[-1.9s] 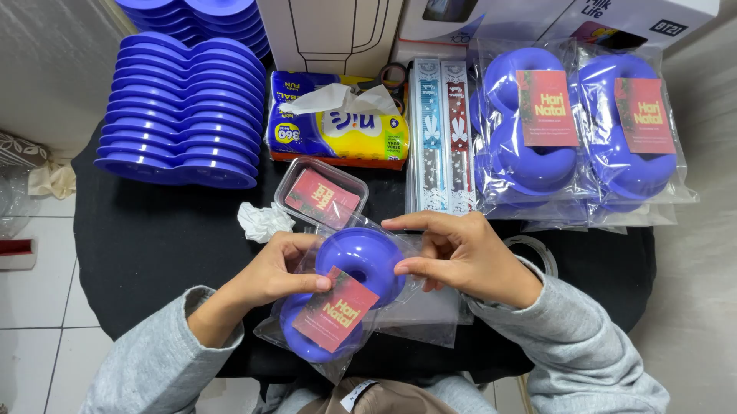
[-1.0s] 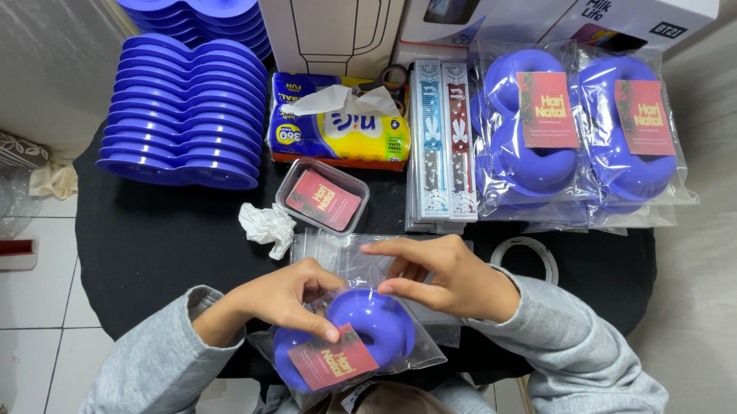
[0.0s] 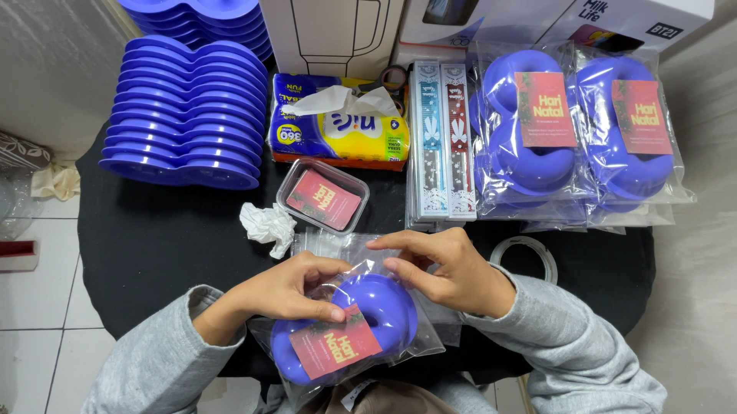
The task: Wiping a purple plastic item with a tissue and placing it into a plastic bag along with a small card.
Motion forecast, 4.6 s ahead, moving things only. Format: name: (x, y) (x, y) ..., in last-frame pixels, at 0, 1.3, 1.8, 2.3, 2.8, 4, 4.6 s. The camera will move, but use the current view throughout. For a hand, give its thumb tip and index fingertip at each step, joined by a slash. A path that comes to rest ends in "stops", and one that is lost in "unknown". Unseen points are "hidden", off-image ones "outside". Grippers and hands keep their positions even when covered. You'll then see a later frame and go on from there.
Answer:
bagged purple donut mold with red card: (344, 328) (339, 276) (322, 218) (343, 200) (725, 92) (649, 116) (654, 114)
left hand: (350, 319)/(372, 289) (325, 258)/(333, 235) (299, 222)/(294, 183) (290, 279)/(308, 199) (291, 285)/(334, 217) (293, 277)/(331, 213) (206, 179)/(202, 154)
right hand: (390, 258)/(370, 244) (413, 232)/(409, 207) (369, 280)/(375, 196) (398, 256)/(396, 209) outside (706, 148)/(709, 143) (680, 221)/(682, 208)

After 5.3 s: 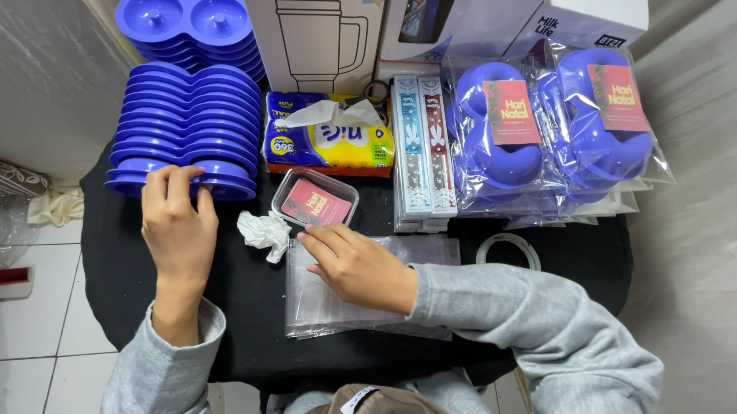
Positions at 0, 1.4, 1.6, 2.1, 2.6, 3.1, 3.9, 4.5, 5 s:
purple double donut mold: (180, 186) (182, 188) (181, 188) (183, 188) (204, 194) (189, 191) (198, 222) stops
left hand: (201, 188)/(197, 173) (207, 194)/(205, 188) (205, 197)/(205, 190) (199, 196)/(204, 189) (194, 194)/(194, 192) (160, 201)/(141, 226) (186, 185)/(177, 184) stops
right hand: (306, 264)/(300, 238) (313, 224)/(308, 205) (314, 225)/(308, 205) (315, 223)/(307, 203) (318, 223)/(313, 205) (317, 223)/(313, 206) (315, 221)/(307, 203) stops

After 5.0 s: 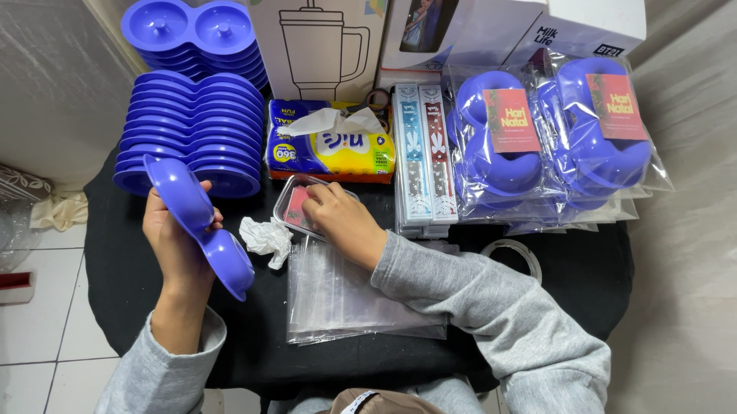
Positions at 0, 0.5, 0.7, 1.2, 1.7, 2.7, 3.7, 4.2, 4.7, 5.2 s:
purple double donut mold: (204, 229) (204, 229) (204, 230) (210, 227) (217, 228) (230, 233) (233, 232) (252, 219) (265, 217) (264, 251)
white tissue sheet: (330, 122) (330, 122) (330, 122) (330, 122) (330, 122) (330, 122) (332, 121) (345, 136) (380, 262) (291, 269)
left hand: (193, 195)/(180, 191) (193, 194)/(181, 191) (192, 194)/(181, 191) (193, 189)/(184, 190) (191, 186)/(189, 188) (213, 192)/(208, 190) (210, 187)/(206, 190) (219, 190)/(219, 188) (231, 195)/(234, 181) (273, 241)/(278, 221)
right hand: (319, 225)/(310, 207) (319, 211)/(309, 204) (320, 207)/(309, 203) (306, 183)/(305, 157) (275, 269)/(268, 244) (309, 150)/(339, 113) (303, 149)/(353, 109) (345, 185)/(360, 152) (314, 235)/(291, 228) (268, 241)/(253, 234)

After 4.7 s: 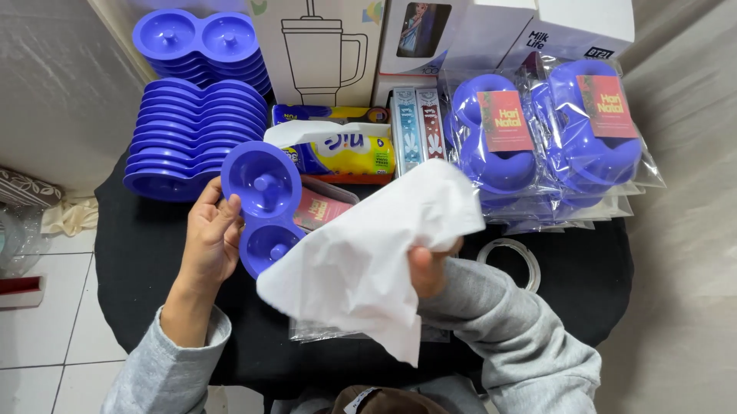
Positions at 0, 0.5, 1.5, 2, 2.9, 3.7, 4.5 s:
purple double donut mold: (267, 219) (265, 251) (297, 268) (367, 257) (396, 193) (418, 193) (394, 196)
white tissue sheet: (374, 255) (291, 264) (326, 263) (454, 255) (449, 188) (515, 196) (477, 198)
left hand: (234, 197)/(237, 184) (274, 241)/(279, 222) (271, 323)/(312, 221) (314, 338)/(390, 213) (366, 235)/(399, 125) (402, 257)/(435, 181) (365, 247)/(389, 132)
right hand: (312, 231)/(290, 224) (269, 238)/(254, 232) (307, 231)/(308, 245) (427, 225)/(450, 241) (425, 187)/(431, 195) (436, 223)/(442, 226) (417, 212)/(427, 216)

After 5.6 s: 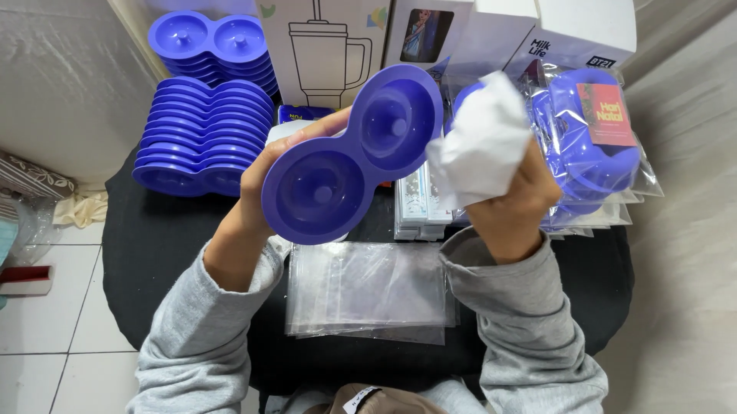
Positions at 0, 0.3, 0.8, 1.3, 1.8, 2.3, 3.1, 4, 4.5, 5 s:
purple double donut mold: (357, 155) (377, 174) (382, 213) (362, 165) (393, 198) (412, 198) (364, 184) (397, 183) (374, 180) (363, 174)
white tissue sheet: (481, 144) (459, 174) (464, 184) (534, 170) (448, 176) (471, 202) (474, 146) (438, 189) (408, 164) (551, 135)
left hand: (294, 136)/(361, 107) (334, 164)/(364, 165) (355, 213)/(383, 217) (311, 154)/(345, 162) (365, 210)/(395, 196) (395, 248)/(410, 213) (322, 165)/(356, 179) (391, 203)/(399, 189) (347, 178)/(377, 175) (313, 143)/(359, 171)
right hand: (432, 157)/(479, 131) (410, 175)/(419, 175) (458, 167)/(465, 174) (518, 120)/(550, 150) (431, 169)/(437, 165) (448, 160)/(457, 172) (494, 157)/(479, 182) (445, 155)/(432, 133) (404, 183)/(384, 184) (541, 150)/(515, 165)

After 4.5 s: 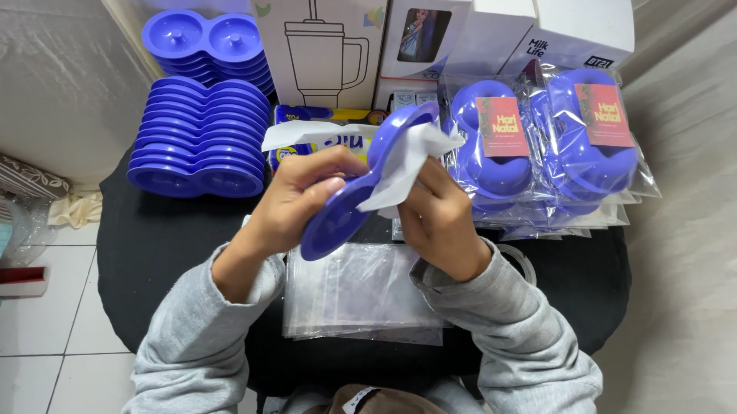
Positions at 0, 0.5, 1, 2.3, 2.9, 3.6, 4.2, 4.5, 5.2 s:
purple double donut mold: (371, 182) (360, 175) (353, 199) (345, 138) (388, 169) (358, 153) (384, 168) (401, 196) (389, 166)
white tissue sheet: (405, 164) (549, 135) (408, 198) (388, 197) (406, 211) (402, 200) (400, 216) (410, 252) (409, 216)
left hand: (343, 180)/(374, 176) (309, 144)/(355, 172) (331, 174)/(360, 195) (298, 162)/(329, 133) (366, 206)/(389, 169) (317, 156)/(346, 152) (368, 216)/(381, 171) (379, 276)/(393, 215) (381, 216)/(387, 169)
right hand: (401, 184)/(381, 185) (539, 150)/(512, 166) (448, 163)/(452, 163) (363, 212)/(363, 207) (387, 218)/(384, 221) (376, 209)/(389, 142) (371, 225)/(378, 231) (382, 247)/(385, 225) (366, 238)/(365, 240)

